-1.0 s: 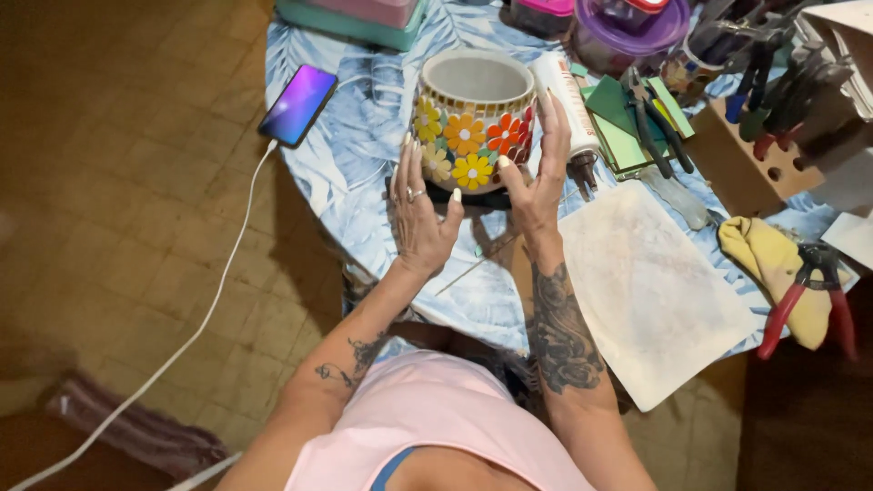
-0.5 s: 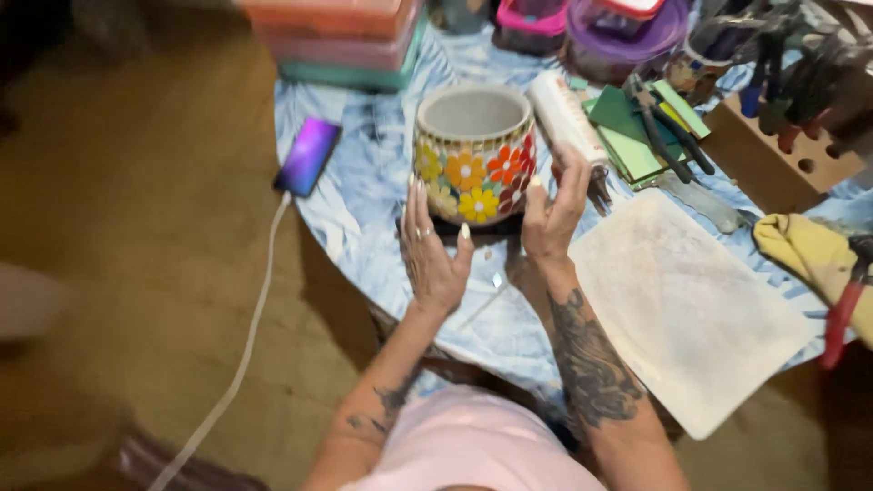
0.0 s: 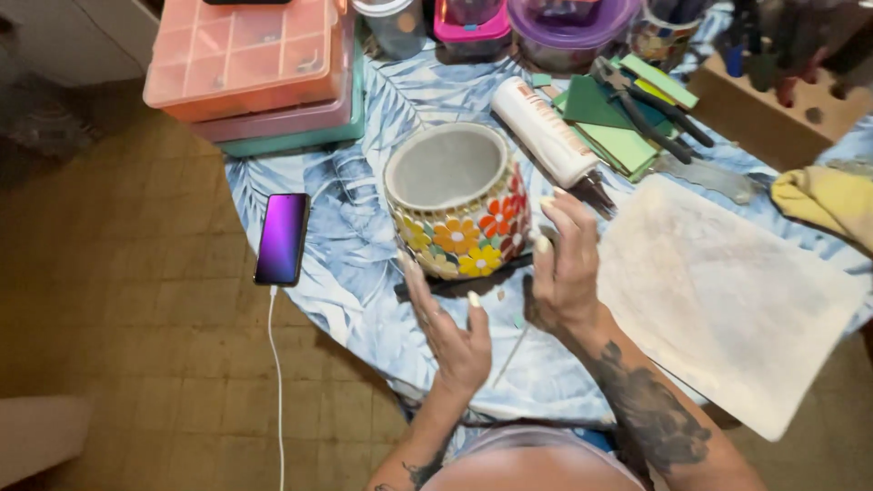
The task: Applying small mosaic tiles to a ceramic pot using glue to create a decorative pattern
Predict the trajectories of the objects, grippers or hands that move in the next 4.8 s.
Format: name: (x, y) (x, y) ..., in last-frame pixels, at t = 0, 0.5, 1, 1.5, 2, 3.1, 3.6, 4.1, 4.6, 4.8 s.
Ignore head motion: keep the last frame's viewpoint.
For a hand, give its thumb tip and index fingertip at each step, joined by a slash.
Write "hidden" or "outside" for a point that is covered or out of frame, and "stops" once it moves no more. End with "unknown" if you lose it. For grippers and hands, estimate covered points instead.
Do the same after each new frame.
small green mosaic tile: (512, 325) (512, 325) (512, 325) (512, 325) (512, 325) (494, 306) (505, 242) (469, 220) (458, 220) (453, 221)
left hand: (472, 299)/(415, 268) (467, 289)/(411, 260) (469, 300)/(430, 267) (470, 299)/(458, 273) (467, 298)/(449, 275) (443, 312)/(462, 311) (426, 310)/(446, 309) (400, 269)/(410, 255) (419, 255)/(427, 235) (423, 253)/(431, 233)
right hand: (542, 242)/(544, 204) (489, 280)/(491, 247) (501, 285)/(508, 256) (506, 341)/(507, 321) (498, 333)/(501, 327) (486, 295)/(492, 293) (490, 245)/(485, 241) (463, 218)/(463, 210) (453, 215)/(461, 215) (452, 216)/(460, 215)

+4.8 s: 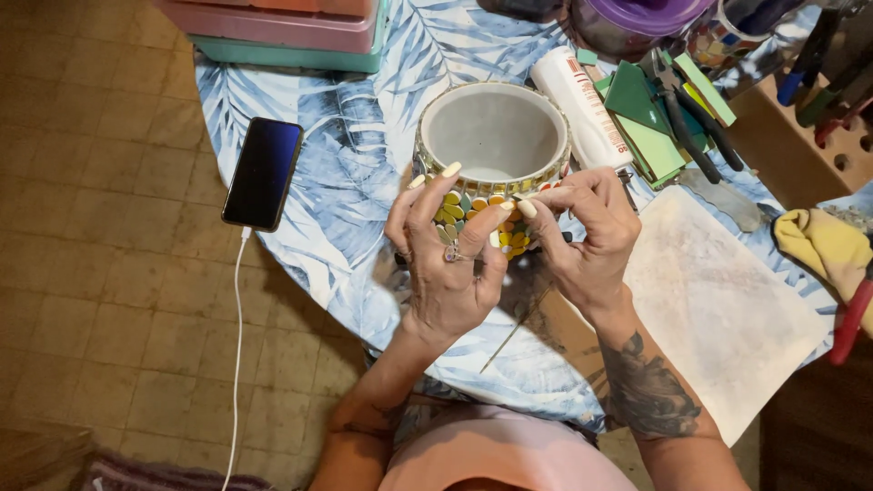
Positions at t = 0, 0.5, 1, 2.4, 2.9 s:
left hand: (482, 233)/(502, 213) (493, 229)/(512, 207) (492, 235)/(504, 213) (482, 234)/(487, 209) (475, 247)/(480, 220)
right hand: (527, 197)/(534, 197) (543, 187)/(554, 190) (573, 198)/(567, 193) (573, 201)/(573, 188) (540, 199)/(552, 189)

